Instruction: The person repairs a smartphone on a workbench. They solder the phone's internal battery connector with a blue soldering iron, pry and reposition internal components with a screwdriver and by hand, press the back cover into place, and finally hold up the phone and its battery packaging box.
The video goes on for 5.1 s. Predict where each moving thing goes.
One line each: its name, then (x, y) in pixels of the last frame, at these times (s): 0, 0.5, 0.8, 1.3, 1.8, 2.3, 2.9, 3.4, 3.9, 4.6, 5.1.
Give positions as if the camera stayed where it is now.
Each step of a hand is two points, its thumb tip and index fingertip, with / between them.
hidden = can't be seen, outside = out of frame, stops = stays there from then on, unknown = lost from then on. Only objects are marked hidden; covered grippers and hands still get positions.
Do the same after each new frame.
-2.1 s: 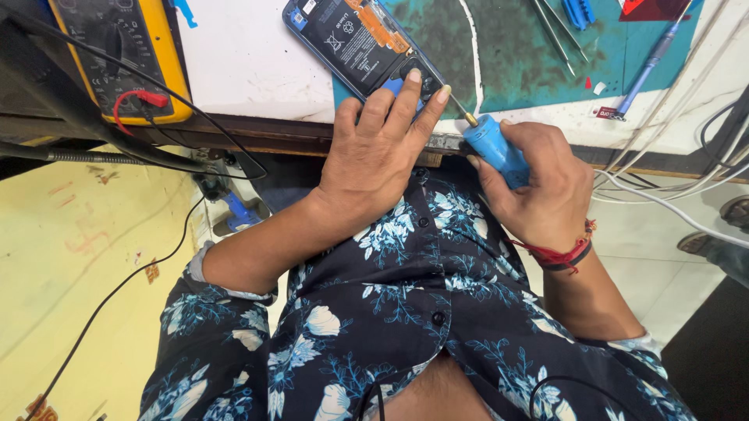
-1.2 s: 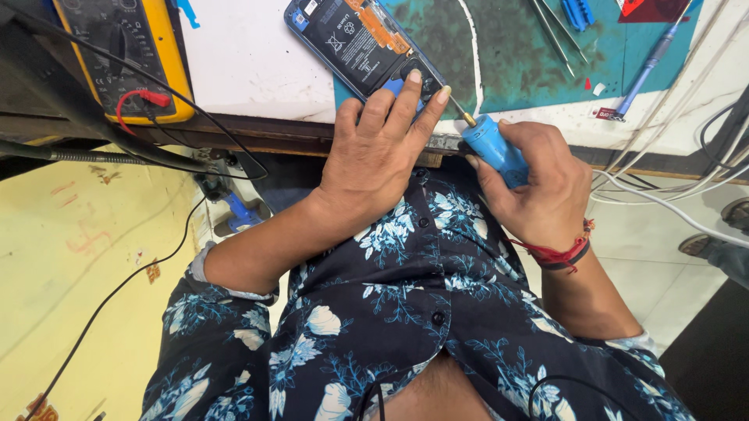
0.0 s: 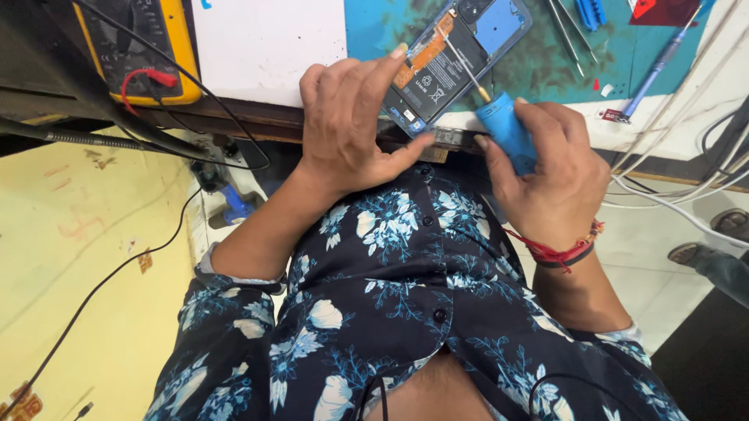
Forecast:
blue soldering iron: (509, 131) (494, 149) (501, 147) (499, 148) (500, 148) (501, 149) (498, 150) stops
left hand: (422, 137)/(393, 54) (429, 138)/(391, 59) (429, 138)/(382, 58) (428, 135)/(416, 66) (436, 134)/(424, 66) (435, 134)/(425, 66) (434, 135)/(424, 67) (434, 136)/(424, 68) stops
right hand: (484, 140)/(521, 109) (478, 166)/(501, 130) (483, 161)/(512, 123) (485, 165)/(509, 127) (487, 168)/(512, 127) (486, 169)/(512, 130) (482, 168)/(508, 131) stops

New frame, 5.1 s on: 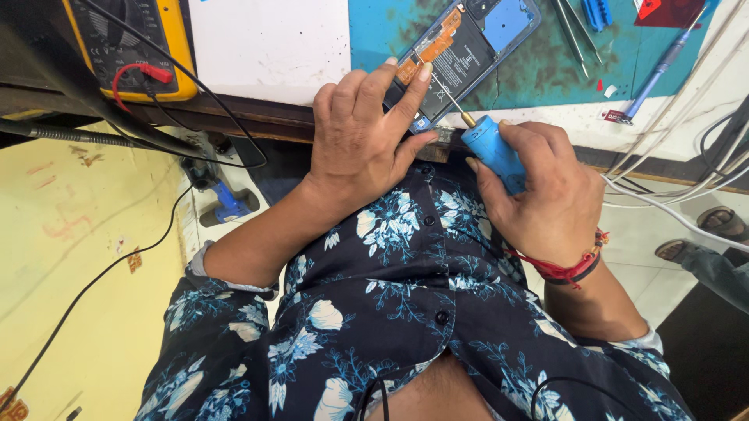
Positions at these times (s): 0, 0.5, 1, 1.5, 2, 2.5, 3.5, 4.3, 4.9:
blue smartphone with open back: (461, 57) (461, 57) (460, 56) (439, 51) (438, 33) (440, 26) (400, 55) stops
blue soldering iron: (495, 150) (494, 149) (484, 159) (482, 105) (518, 141) (525, 155) (525, 141) stops
left hand: (434, 136)/(424, 71) (433, 136)/(424, 71) (432, 141)/(385, 54) (416, 137)/(376, 65) (380, 107)/(442, 36) (434, 97)/outside (443, 95)/(471, 39) stops
right hand: (477, 168)/(505, 129) (477, 167)/(505, 128) (470, 176)/(493, 140) (472, 116)/(490, 79) (499, 153)/(530, 123) (510, 164)/(542, 134) (498, 144)/(538, 125) stops

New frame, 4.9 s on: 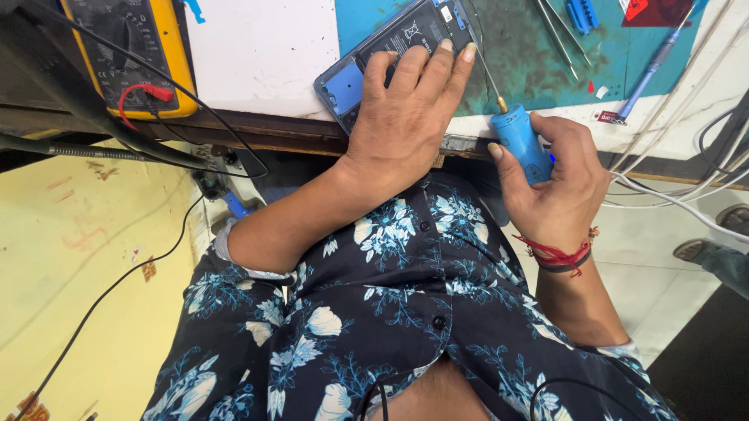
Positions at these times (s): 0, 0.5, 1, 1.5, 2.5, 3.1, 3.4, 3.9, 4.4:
blue soldering iron: (522, 143) (521, 142) (517, 138) (514, 131) (510, 124) (507, 123) (508, 126) (517, 158) (516, 157)
left hand: (437, 105)/(466, 45) (438, 105)/(467, 44) (438, 107)/(467, 44) (438, 107)/(467, 44) (437, 112)/(468, 48) (435, 115)/(464, 51) (435, 118)/(466, 55) (438, 126)/(479, 66) (434, 121)/(476, 64)
right hand: (495, 147)/(534, 125) (496, 145)/(533, 125) (492, 143)/(529, 120) (487, 137)/(527, 115) (486, 132)/(525, 109) (483, 133)/(520, 107) (484, 134)/(521, 111) (493, 161)/(532, 141) (493, 160)/(530, 140)

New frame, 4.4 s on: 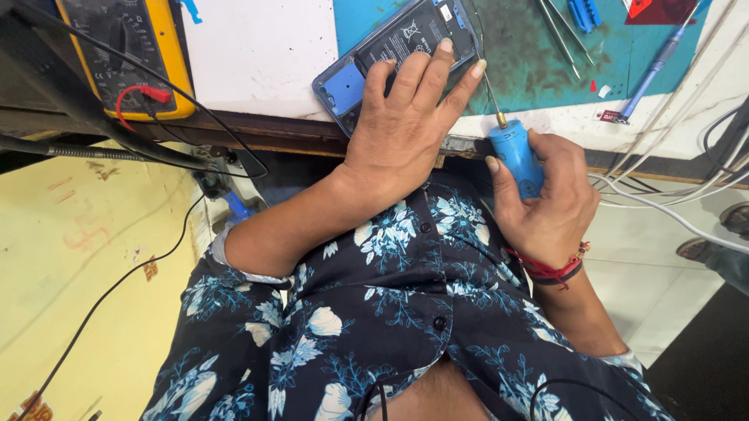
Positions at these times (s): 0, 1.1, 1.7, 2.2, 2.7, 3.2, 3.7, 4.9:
blue smartphone with open back: (394, 62) (396, 64) (397, 63) (395, 63) (397, 63) (396, 61) (396, 60) (413, 39)
blue soldering iron: (517, 157) (517, 163) (517, 164) (515, 164) (514, 157) (512, 157) (520, 151) (705, 14)
right hand: (494, 160)/(531, 140) (494, 164)/(534, 146) (494, 168)/(534, 148) (493, 168)/(531, 148) (492, 160)/(530, 139) (490, 159)/(529, 139) (500, 155)/(533, 129) (669, 54)/(730, 8)

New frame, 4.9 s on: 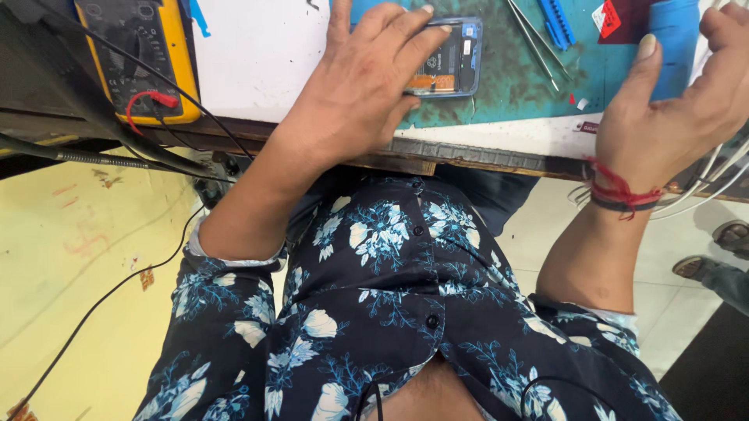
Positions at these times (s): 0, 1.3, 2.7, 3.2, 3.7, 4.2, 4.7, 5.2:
blue soldering iron: (673, 37) (707, 64) (707, 64) (707, 64) (693, 71) (651, 54) stops
slim blue precision screwdriver: (615, 71) (615, 71) (615, 71) (615, 71) (675, 63) (623, 40) (619, 48) (619, 48)
left hand: (414, 100)/(435, 30) (435, 113)/(435, 60) (418, 91)/(418, 73) (418, 95)/(418, 68) (414, 100)/(416, 64) (427, 112)/(424, 50) (430, 107)/(437, 41) (427, 83)/(438, 25)
right hand: (645, 74)/(696, 32) (531, 75)/(548, 80) unknown

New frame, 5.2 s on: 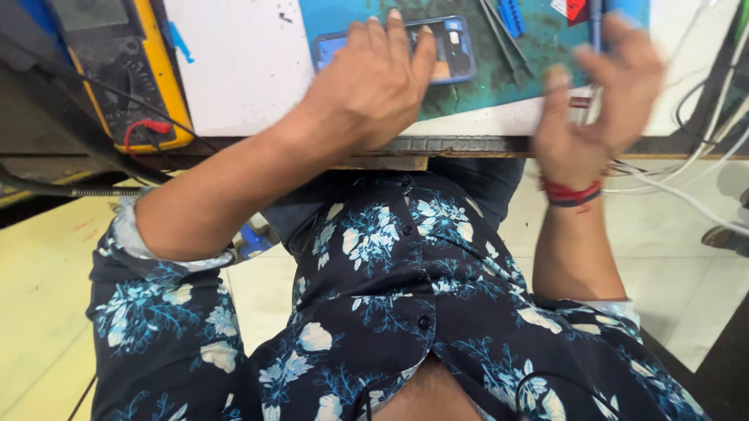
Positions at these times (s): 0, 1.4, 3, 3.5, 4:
blue smartphone with open back: (394, 56) (423, 98) hidden hidden (389, 43)
left hand: (411, 81)/(413, 22) (401, 109)/(394, 84) unknown
right hand: (549, 74)/(572, 54) (431, 111)/(436, 77) unknown

